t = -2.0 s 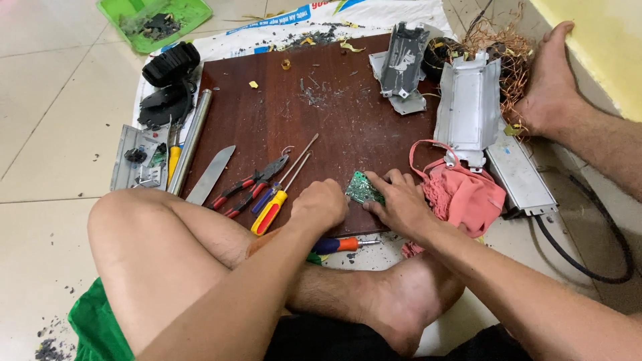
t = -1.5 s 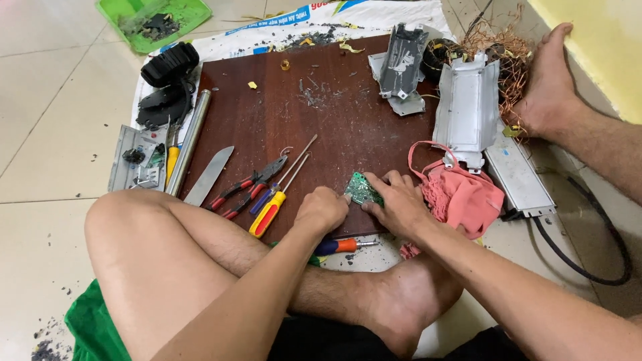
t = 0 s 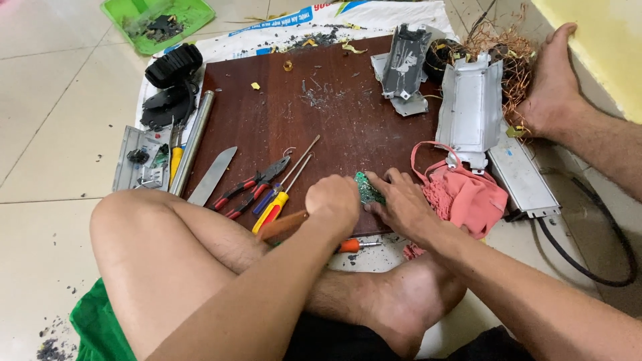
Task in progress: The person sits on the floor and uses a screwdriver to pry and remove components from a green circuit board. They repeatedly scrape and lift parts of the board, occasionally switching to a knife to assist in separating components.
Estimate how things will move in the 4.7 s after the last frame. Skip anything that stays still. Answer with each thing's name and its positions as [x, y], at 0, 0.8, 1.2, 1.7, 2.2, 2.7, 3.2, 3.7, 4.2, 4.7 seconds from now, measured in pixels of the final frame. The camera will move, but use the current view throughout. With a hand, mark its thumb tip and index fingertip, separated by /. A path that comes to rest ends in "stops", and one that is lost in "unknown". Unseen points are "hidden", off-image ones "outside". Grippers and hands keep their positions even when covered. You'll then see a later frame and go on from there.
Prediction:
wooden-handled knife: [284, 225] [342, 189] hidden hidden hidden hidden hidden hidden hidden [310, 234]
left hand: [341, 200]/[340, 197] [342, 193]/[343, 202] [343, 202]/[330, 206] [347, 208]/[343, 208] [354, 208]/[347, 213] [350, 204]/[347, 212] [345, 205]/[343, 209] [334, 203]/[334, 207] [346, 198]/[333, 204] [343, 196]/[345, 205]

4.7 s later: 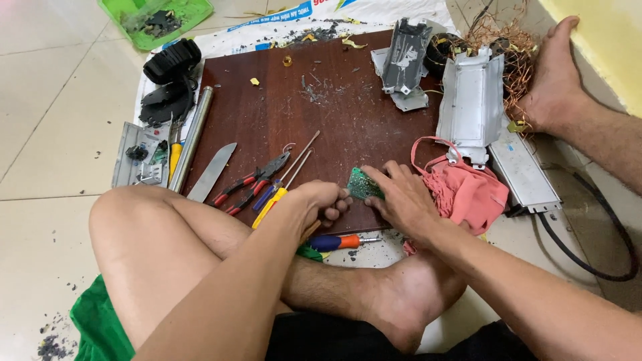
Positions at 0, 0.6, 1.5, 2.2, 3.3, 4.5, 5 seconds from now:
green circuit board: [365, 187] [379, 185] [392, 185] [392, 186] [380, 183] [392, 190] [373, 173]
wooden-handled knife: [311, 230] [299, 269] stops
yellow-handled screwdriver: [278, 197] [285, 191] [318, 208] [320, 209] [335, 197] [328, 210] [287, 182]
left hand: [343, 193]/[346, 202] [281, 198]/[269, 192] [319, 218]/[322, 206] [321, 219]/[322, 206] [335, 204]/[341, 202] [327, 219]/[336, 206] [288, 204]/[290, 190]
right hand: [368, 200]/[365, 169] [368, 196]/[366, 162] [365, 183]/[365, 162] [369, 182]/[370, 163] [367, 182]/[365, 171] [366, 184]/[371, 160] [370, 188]/[380, 159]

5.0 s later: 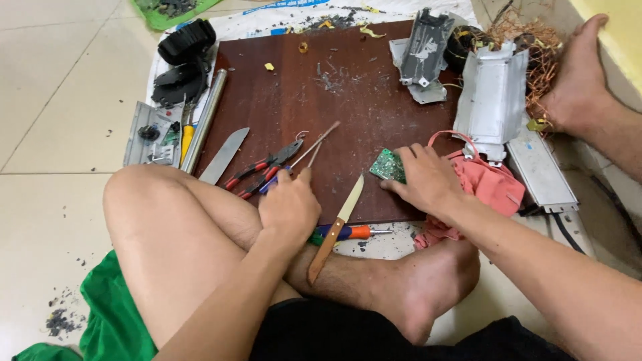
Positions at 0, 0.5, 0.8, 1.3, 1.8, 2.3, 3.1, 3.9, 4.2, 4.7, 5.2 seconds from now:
green circuit board: [390, 168] [393, 181] [398, 187] [396, 191] [395, 191] [396, 190] [395, 187] stops
wooden-handled knife: [336, 228] [300, 206] [277, 191] [281, 198] [283, 211] [290, 232] [294, 235] [300, 235] [314, 204] [300, 202] [289, 220]
yellow-handled screwdriver: [305, 172] [298, 199] [310, 193] stops
left hand: [304, 195]/[306, 181] [338, 190]/[335, 184] [346, 190]/[345, 188] [356, 201]/[345, 202] [361, 201]/[345, 208] [353, 207]/[347, 213] [355, 208]/[353, 213] [357, 195]/[350, 203] [369, 202]/[367, 204] [356, 209]/[356, 213] [348, 201]/[348, 205]
right hand: [387, 183]/[398, 154] [390, 198]/[388, 167] [383, 202]/[385, 172] [381, 206]/[383, 176] [381, 206]/[384, 176] [383, 207]/[389, 174] [383, 202]/[386, 174] [385, 200]/[386, 172] [390, 202]/[387, 175] [386, 200]/[388, 173] [382, 199]/[386, 172]

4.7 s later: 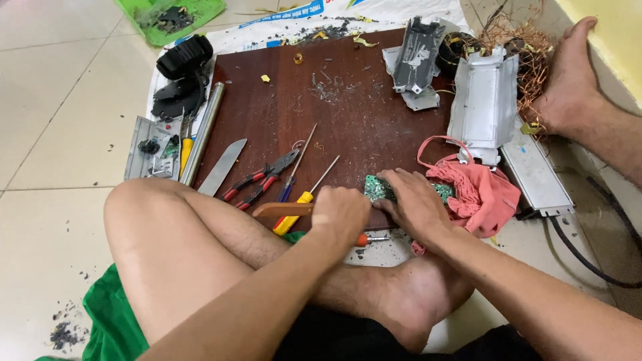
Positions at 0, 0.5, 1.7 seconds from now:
wooden-handled knife: [293, 209] [283, 227] [289, 243]

